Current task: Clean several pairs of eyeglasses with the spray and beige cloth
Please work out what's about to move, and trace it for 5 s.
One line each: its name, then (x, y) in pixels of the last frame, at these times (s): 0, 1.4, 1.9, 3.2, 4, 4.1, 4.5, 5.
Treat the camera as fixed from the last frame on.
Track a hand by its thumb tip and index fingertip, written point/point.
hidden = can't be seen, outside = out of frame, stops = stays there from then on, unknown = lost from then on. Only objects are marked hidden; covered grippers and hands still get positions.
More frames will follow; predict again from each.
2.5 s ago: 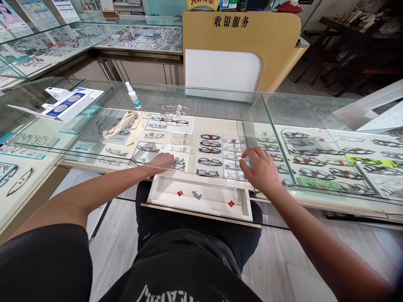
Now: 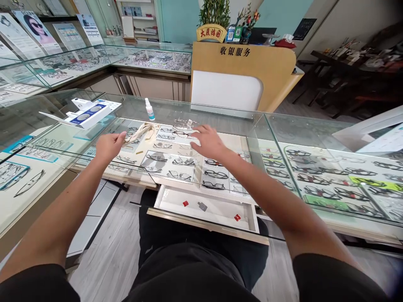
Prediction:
light metal eyeglasses bunch: (184, 123) (184, 123) (184, 123) (184, 123) (182, 123) (183, 124) (173, 139) (172, 197)
right hand: (192, 143)/(191, 139) (177, 170)/(181, 162) (178, 152)/(183, 151) (164, 207)/(168, 204) (186, 126)/(187, 129) (187, 125)/(187, 129) (180, 140)/(179, 145) (181, 201)/(181, 205)

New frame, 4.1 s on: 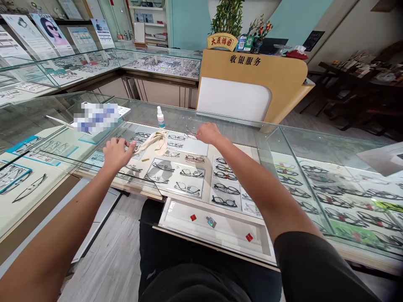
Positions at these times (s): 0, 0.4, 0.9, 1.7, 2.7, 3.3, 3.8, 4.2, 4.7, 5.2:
beige cloth: (155, 142) (155, 142) (155, 142) (155, 142) (155, 142) (155, 142) (155, 142) (155, 142) (150, 141) (140, 141)
light metal eyeglasses bunch: (194, 133) (186, 152) (183, 218) (179, 153) hidden (193, 144) (195, 145) stops
right hand: (198, 135)/(198, 139) (193, 153)/(192, 158) (192, 222)/(192, 227) (186, 156)/(185, 159) unknown

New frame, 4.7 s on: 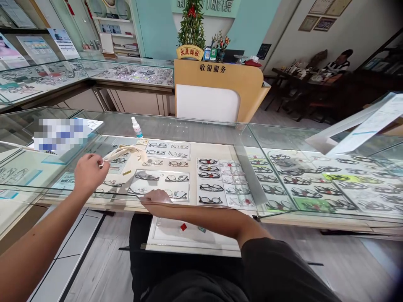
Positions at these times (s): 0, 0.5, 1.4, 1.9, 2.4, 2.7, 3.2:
beige cloth: (128, 153) (118, 155) (110, 164) (112, 162) (114, 159) (114, 164) (116, 171)
white drawer with red tags: (195, 234) (200, 222) (196, 216) (196, 216) hidden hidden hidden
left hand: (106, 162)/(104, 166) (102, 160)/(101, 161) (113, 164)/(111, 162) (114, 163)/(113, 161) (117, 164)/(120, 163) (117, 169)/(123, 173) (124, 168)/(114, 175)
right hand: (141, 199)/(150, 207) (202, 250)/(189, 223) (223, 209)/(233, 179) (225, 205)/(232, 179) (229, 200)/(235, 181) (230, 199)/(237, 182) (230, 196)/(238, 182)

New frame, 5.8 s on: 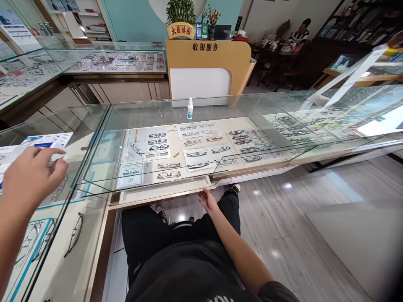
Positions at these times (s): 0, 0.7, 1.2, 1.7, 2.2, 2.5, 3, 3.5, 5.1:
empty white drawer: (164, 194) (171, 197) stops
black eyeglasses bunch: (197, 159) (197, 159) (197, 159) (201, 158) (202, 164) (212, 183) (221, 161) (199, 143) (195, 144)
right hand: (203, 187)/(201, 188) (257, 139)/(260, 135) (243, 139)/(247, 135) stops

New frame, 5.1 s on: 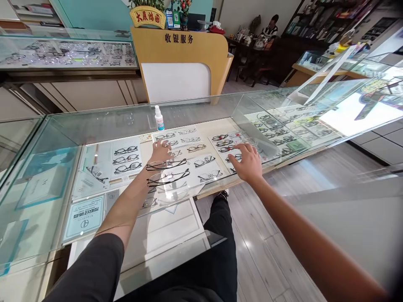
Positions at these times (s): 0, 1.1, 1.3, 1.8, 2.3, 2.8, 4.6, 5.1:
silver-framed eyeglasses: (173, 153) (185, 182) (193, 207) (195, 226) (169, 143) (167, 143) (160, 146) (160, 146)
left hand: (172, 156)/(170, 154) (186, 192)/(185, 185) (185, 212)/(184, 212) (195, 240)/(187, 231) (165, 148)/(162, 147) (164, 151)/(161, 153) (67, 155)/(68, 151) (67, 155)/(67, 152)

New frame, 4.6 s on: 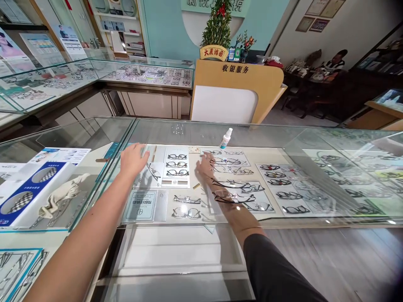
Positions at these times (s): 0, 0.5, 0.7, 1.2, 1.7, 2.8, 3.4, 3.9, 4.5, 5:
dark metal eyeglasses: hidden hidden hidden (181, 171) (145, 258) (222, 150) stops
round wire eyeglasses bunch: (186, 208) (186, 208) (186, 208) (186, 208) (186, 208) (186, 208) (186, 208) (186, 208) (180, 205) (163, 286)

